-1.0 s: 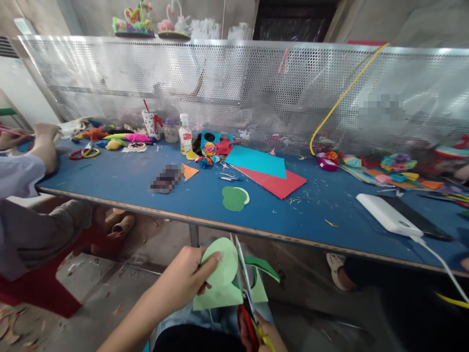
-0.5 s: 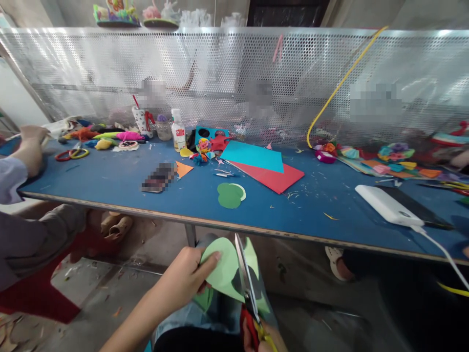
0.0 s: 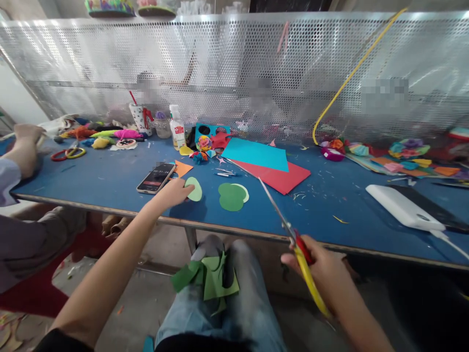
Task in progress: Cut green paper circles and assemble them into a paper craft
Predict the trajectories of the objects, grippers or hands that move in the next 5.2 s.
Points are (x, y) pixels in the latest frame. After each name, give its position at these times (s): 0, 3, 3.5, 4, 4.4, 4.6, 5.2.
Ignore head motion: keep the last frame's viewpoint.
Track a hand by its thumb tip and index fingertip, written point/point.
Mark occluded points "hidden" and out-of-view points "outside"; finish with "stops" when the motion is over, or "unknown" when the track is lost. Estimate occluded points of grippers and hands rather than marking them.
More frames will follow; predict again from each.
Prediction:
red and yellow scissors: (295, 242) (281, 189) (285, 189) (271, 180) (260, 174) (281, 177) (281, 177)
light green paper circle: (193, 189) (188, 193) (188, 193) (188, 193) (192, 184) (210, 176) (235, 169)
dark green paper circle: (234, 195) (234, 195) (234, 195) (234, 195) (234, 195) (235, 193) (244, 179)
right hand: (279, 252)/(289, 254) (276, 197)/(284, 202) (281, 194)/(287, 198) (270, 182)/(275, 184) (258, 179)/(261, 178) (233, 188)/(232, 178) (246, 165)/(247, 167)

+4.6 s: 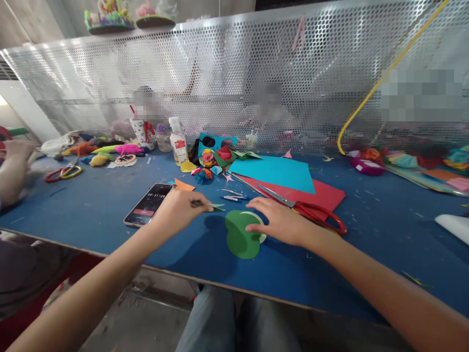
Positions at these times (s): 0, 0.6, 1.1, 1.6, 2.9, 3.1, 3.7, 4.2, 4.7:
light green paper circle: (215, 206) (248, 196) (247, 204) (243, 207) (199, 170) (193, 166) stops
light green paper circle: hidden hidden hidden hidden (242, 209) (243, 209) (237, 201) (235, 224) (235, 224)
dark green paper circle: (249, 225) (260, 205) (261, 208) (261, 201) (260, 196) (263, 193) (264, 191) (260, 194) (259, 196)
dark green paper circle: hidden hidden hidden hidden hidden hidden hidden (239, 181) (202, 164)
left hand: (211, 207)/(208, 207) (242, 191)/(241, 186) (247, 199)/(248, 196) (244, 200)/(242, 208) (200, 155)/(197, 148) (243, 224)/(248, 201) (237, 189)/(237, 189) (234, 186)/(230, 181) (209, 168)/(203, 160)
right hand: (248, 228)/(245, 209) (264, 193)/(265, 193) (263, 194)/(264, 193) (265, 191)/(265, 190) (268, 188)/(269, 186) (271, 186)/(272, 184) (277, 184)/(276, 182) (272, 187)/(270, 188) (269, 187)/(265, 189)

